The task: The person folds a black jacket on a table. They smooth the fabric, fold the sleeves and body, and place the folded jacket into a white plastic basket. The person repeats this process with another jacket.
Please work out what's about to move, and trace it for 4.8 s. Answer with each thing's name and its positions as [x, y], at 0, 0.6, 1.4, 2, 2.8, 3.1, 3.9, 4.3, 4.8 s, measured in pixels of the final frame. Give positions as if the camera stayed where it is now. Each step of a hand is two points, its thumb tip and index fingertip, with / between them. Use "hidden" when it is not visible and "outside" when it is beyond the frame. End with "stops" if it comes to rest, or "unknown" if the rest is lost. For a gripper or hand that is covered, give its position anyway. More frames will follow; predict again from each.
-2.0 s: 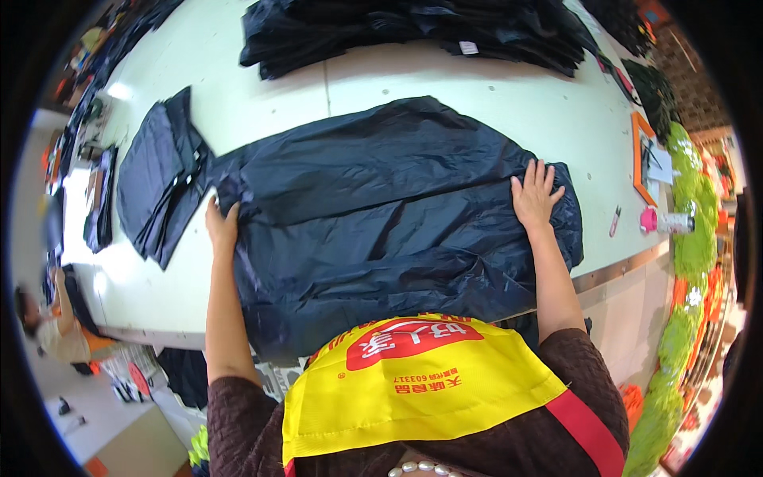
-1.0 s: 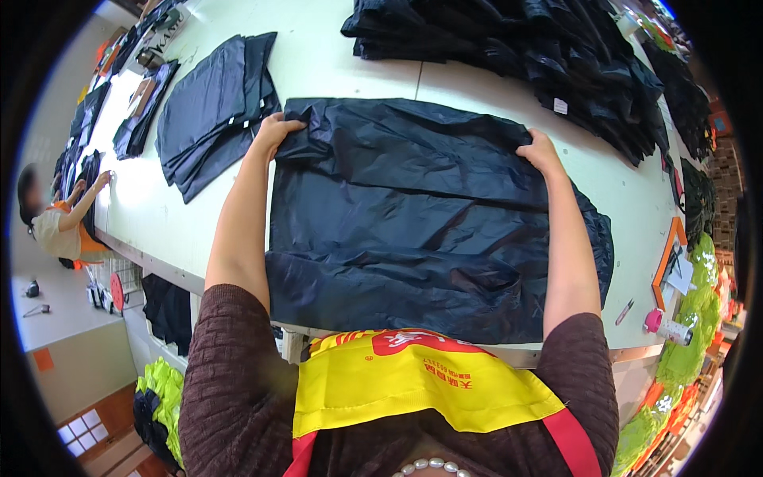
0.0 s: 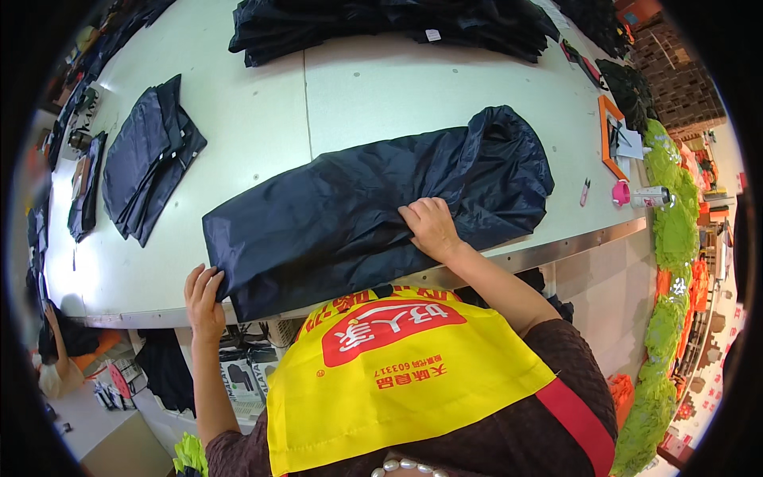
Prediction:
black jacket: [381, 212] [363, 218] [336, 220] [349, 199] [357, 202] [357, 184] [399, 170] [402, 176] [402, 176]
left hand: [215, 299]/[221, 273] [259, 267]/[250, 238] [226, 189]/[223, 184] [247, 248]/[244, 226] [247, 268]/[238, 243] [243, 246]/[218, 249] [316, 203]/[308, 199] [321, 205]/[314, 206] [320, 209]/[313, 209]
right hand: [413, 230]/[403, 208] [431, 221]/[418, 196] [336, 239]/[346, 228] [392, 199]/[396, 171] [446, 188]/[461, 184] [417, 146]/[437, 115] [344, 284]/[338, 275] outside outside

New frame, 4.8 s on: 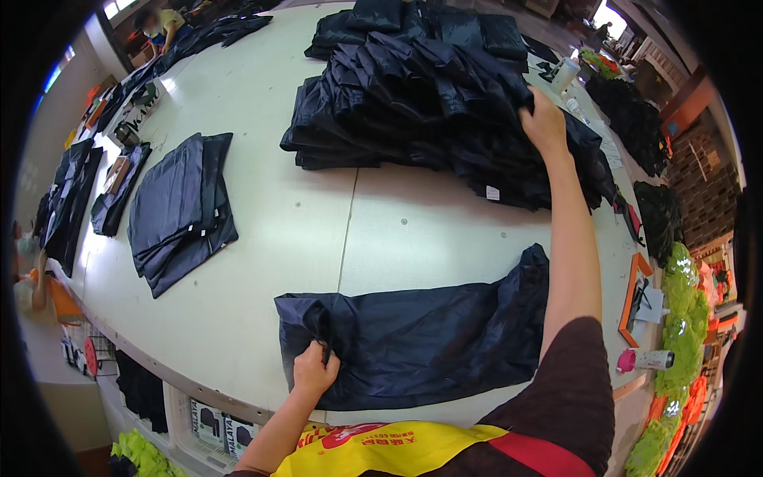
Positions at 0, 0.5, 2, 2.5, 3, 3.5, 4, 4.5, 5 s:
black jacket: [417, 343] [416, 344] [448, 352] [336, 362] [337, 337] [380, 346] [370, 353] [362, 354] [442, 359]
folded black trousers: [459, 78] [542, 136] [384, 335] hidden hidden hidden hidden hidden hidden
left hand: [332, 353]/[325, 351] [341, 352]/[326, 340] [382, 377]/[380, 338] [340, 438]/[351, 420] [319, 326]/[291, 289] [365, 396]/[341, 370] [337, 371]/[349, 367] [348, 370]/[354, 359] [206, 218]/[204, 209]
right hand: [523, 106]/[528, 88] [574, 177]/[589, 156] [514, 348]/[505, 325] [296, 397]/[309, 374] [340, 377]/[352, 367] [405, 334]/[448, 289] [395, 341]/[407, 322] [352, 377]/[377, 345] [430, 369]/[454, 338]

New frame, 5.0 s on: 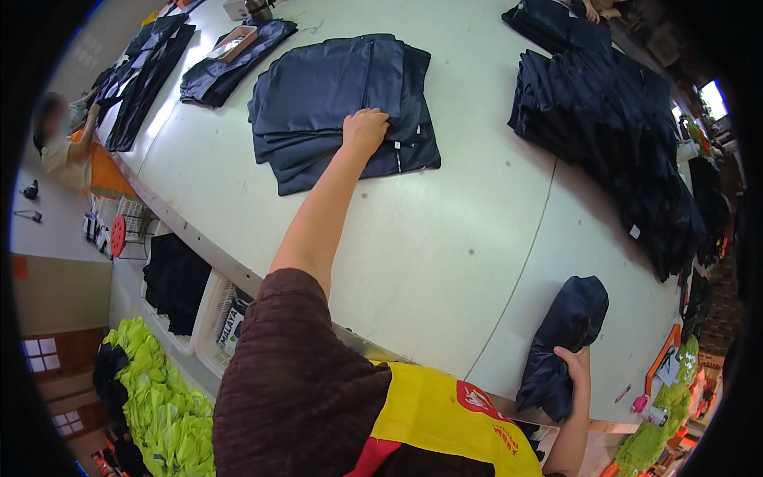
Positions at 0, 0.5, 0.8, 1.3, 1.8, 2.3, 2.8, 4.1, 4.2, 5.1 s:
black jacket: [563, 346] [565, 344] [564, 343] [542, 344] [521, 337] [509, 349] [530, 370] [507, 308] [507, 307] [497, 332]
black zip pouch with printed front: [334, 86] [459, 278] [474, 296] [461, 290] [500, 300] [541, 291] [543, 280] [545, 281] [543, 280] [535, 283]
left hand: [387, 128]/[386, 116] [457, 358]/[463, 342] [461, 330]/[464, 319] [466, 325]/[469, 316] [479, 329]/[482, 325] [473, 352]/[491, 337] [459, 359]/[465, 349] [486, 334]/[482, 333] [487, 334]/[482, 335] [501, 297]/[500, 293]
right hand: [557, 351]/[573, 331] [562, 347]/[564, 328] [564, 348]/[571, 323] [538, 360]/[546, 327] [516, 344]/[532, 320] [508, 331]/[512, 311] [543, 330]/[534, 304] [512, 317]/[508, 299] [515, 312]/[509, 294] [490, 324]/[501, 312]

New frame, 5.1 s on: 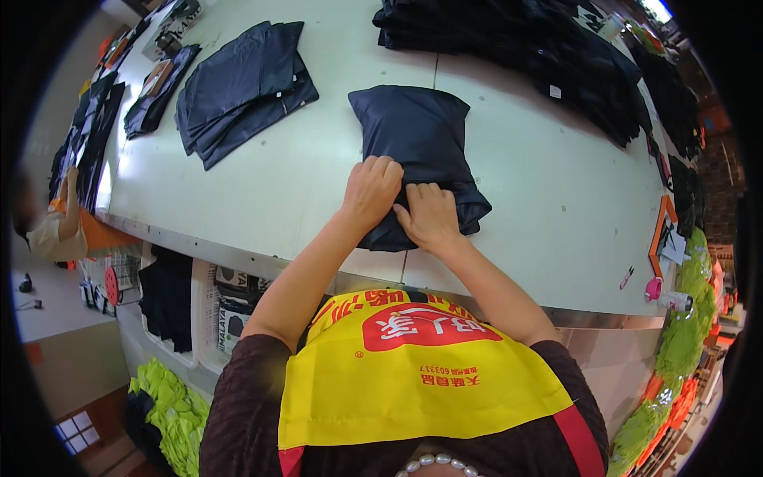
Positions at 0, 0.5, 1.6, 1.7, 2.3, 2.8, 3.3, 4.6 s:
black jacket: [411, 215] [414, 216] [432, 212] [431, 217] [419, 205] [403, 186] [399, 178] [410, 203]
left hand: [399, 177]/[393, 172] [405, 171]/[402, 166] [432, 176]/[422, 169] [435, 179]/[425, 174] [383, 192]/[383, 169] [343, 191]/[341, 184] [399, 210]/[401, 209] [376, 237]/[365, 232]
right hand: [401, 209]/[411, 194] [407, 192]/[416, 180] [403, 115]/[416, 103] [395, 119]/[409, 102] [438, 191]/[440, 178] [424, 192]/[414, 169] [417, 183]/[400, 159] [405, 209]/[387, 206]

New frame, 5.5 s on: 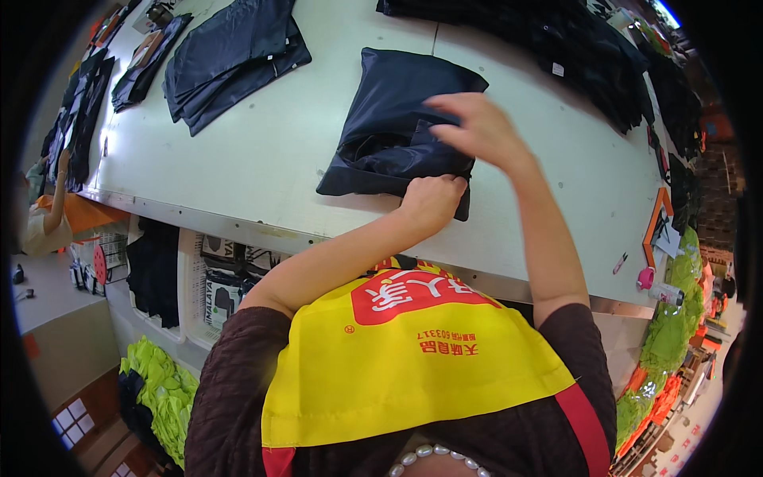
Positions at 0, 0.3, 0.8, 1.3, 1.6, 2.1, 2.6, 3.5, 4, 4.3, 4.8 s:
black jacket: [393, 155] [393, 155] [418, 176] hidden hidden hidden hidden hidden hidden hidden hidden
black zip pouch with printed front: [405, 125] [413, 127] [417, 134] [418, 135] [417, 135] [420, 140] [418, 142] [431, 153] [428, 154] [429, 155] [437, 163]
left hand: [458, 193]/[454, 190] [452, 206]/[453, 203] [394, 198]/[382, 183] [410, 200]/[402, 193] [402, 203]/[390, 187] [400, 198]/[385, 188] [390, 184]/[378, 179] [417, 199]/[410, 191] [416, 195]/[405, 189] [418, 193]/[408, 188] [367, 164]/[384, 172]
right hand: [438, 131]/[432, 98] [453, 177]/[448, 165] [461, 184]/[466, 179] [425, 217]/[429, 199] [426, 207]/[437, 191] [432, 197]/[434, 193] [404, 161]/[405, 160] [481, 178]/[487, 153] [490, 193]/[494, 207] [483, 186]/[492, 195] [364, 219]/[373, 215]

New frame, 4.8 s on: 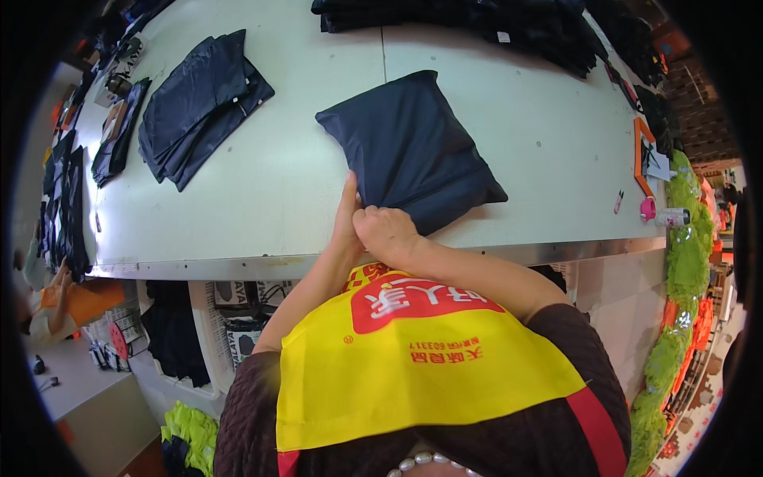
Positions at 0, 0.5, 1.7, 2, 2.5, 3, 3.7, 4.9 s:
black zip pouch with printed front: [411, 155] [394, 156] [269, 338] [245, 342] [226, 306] hidden hidden hidden
left hand: [348, 176]/[366, 180] [386, 173]/[370, 161] [286, 358]/[274, 366] [260, 360]/[253, 369] [325, 330]/[328, 329] [276, 181]/[275, 173] [353, 184]/[341, 164] [486, 213]/[487, 190]
right hand: [360, 226]/[368, 221] [453, 215]/[445, 178] [292, 313]/[270, 283] [257, 309]/[245, 287] [312, 308]/[307, 297] [384, 249]/[394, 222] [368, 266]/[365, 245] [507, 313]/[506, 312]

